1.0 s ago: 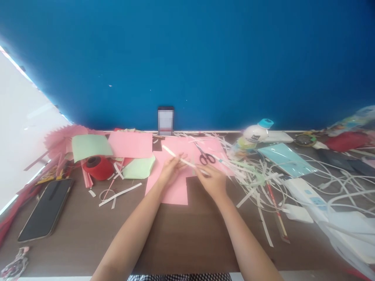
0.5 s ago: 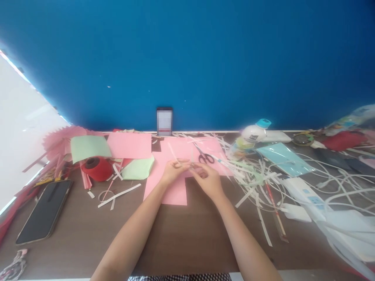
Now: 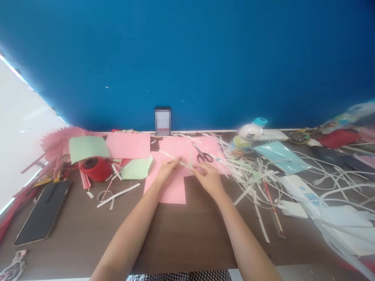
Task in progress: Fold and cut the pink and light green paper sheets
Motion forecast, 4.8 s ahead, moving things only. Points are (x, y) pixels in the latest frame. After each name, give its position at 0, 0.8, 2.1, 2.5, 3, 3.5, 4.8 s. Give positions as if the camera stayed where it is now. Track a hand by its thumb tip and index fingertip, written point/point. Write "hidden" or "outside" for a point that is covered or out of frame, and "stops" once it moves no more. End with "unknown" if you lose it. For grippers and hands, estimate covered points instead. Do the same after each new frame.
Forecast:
pale green paper strip: (178, 161) (190, 168) (190, 167) (191, 167) hidden hidden hidden
white paper strip: hidden hidden hidden hidden hidden (204, 176) (201, 163)
left hand: (179, 158)/(182, 158) (186, 169)/(193, 168) (186, 169)/(190, 168) (187, 169)/(192, 168) (187, 170)/(192, 168) (182, 160)/(188, 167) (174, 162)/(179, 154)
right hand: (194, 168)/(192, 168) (196, 168)/(192, 168) (197, 172)/(193, 169) (197, 171)/(194, 165) (196, 171)/(190, 169) (213, 164)/(210, 160) (195, 168)/(204, 150)

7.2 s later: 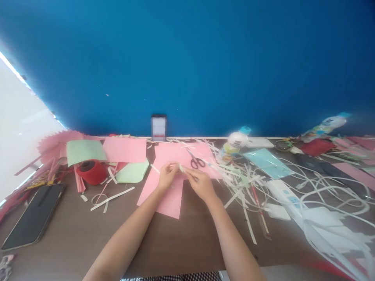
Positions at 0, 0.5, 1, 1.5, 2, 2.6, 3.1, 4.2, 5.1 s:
white paper strip: (185, 171) (190, 183) (193, 198) (194, 199) (193, 199) (181, 170) (177, 165) (176, 165) (173, 163)
left hand: (179, 165)/(180, 164) (181, 167)/(184, 168) (185, 172)/(188, 178) (185, 173)/(188, 177) (184, 170)/(187, 173) (171, 161)/(174, 163) (167, 159)/(171, 161) (166, 158)/(171, 159) (172, 161)/(175, 164)
right hand: (187, 173)/(181, 168) (191, 172)/(189, 172) (186, 173)/(187, 175) (186, 173)/(187, 175) (186, 172)/(186, 173) (184, 174)/(182, 171) stops

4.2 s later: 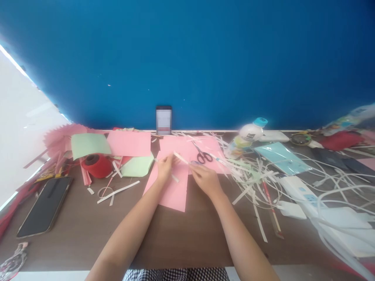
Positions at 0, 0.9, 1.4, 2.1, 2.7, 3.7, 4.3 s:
left hand: (172, 152)/(177, 153) (178, 156)/(181, 158) (177, 155)/(178, 160) (179, 156)/(183, 158) (178, 155)/(182, 157) (184, 160)/(185, 160) (182, 158)/(183, 157)

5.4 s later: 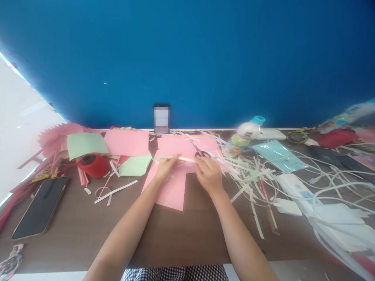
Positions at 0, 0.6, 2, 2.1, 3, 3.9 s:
white paper strip: (180, 158) (171, 157) (167, 165) stops
left hand: (178, 155)/(181, 154) (183, 160)/(182, 155) (186, 163)/(176, 163) (186, 163)/(175, 163) (183, 160)/(184, 159) (184, 161)/(184, 161)

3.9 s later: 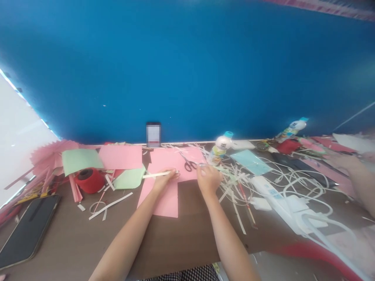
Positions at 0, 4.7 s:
pink paper sheet: (162, 193) (180, 187)
left hand: (175, 170)/(174, 171) (151, 161)/(156, 167)
right hand: (198, 166)/(199, 170) (193, 178)/(190, 178)

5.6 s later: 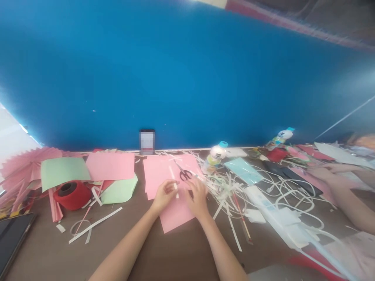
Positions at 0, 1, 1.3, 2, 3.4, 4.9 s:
pale green paper strip: (174, 182) (183, 183) (177, 189) (177, 190) (185, 191) (192, 210)
left hand: (180, 190)/(177, 183) (178, 191)/(175, 185) (178, 191)/(173, 184) (178, 194)/(176, 185) (171, 195)/(170, 186) (157, 182)/(150, 176)
right hand: (187, 188)/(185, 182) (185, 189)/(185, 185) (183, 190)/(180, 190) (183, 192)/(179, 192) (215, 184)/(212, 184) (187, 188)/(188, 187)

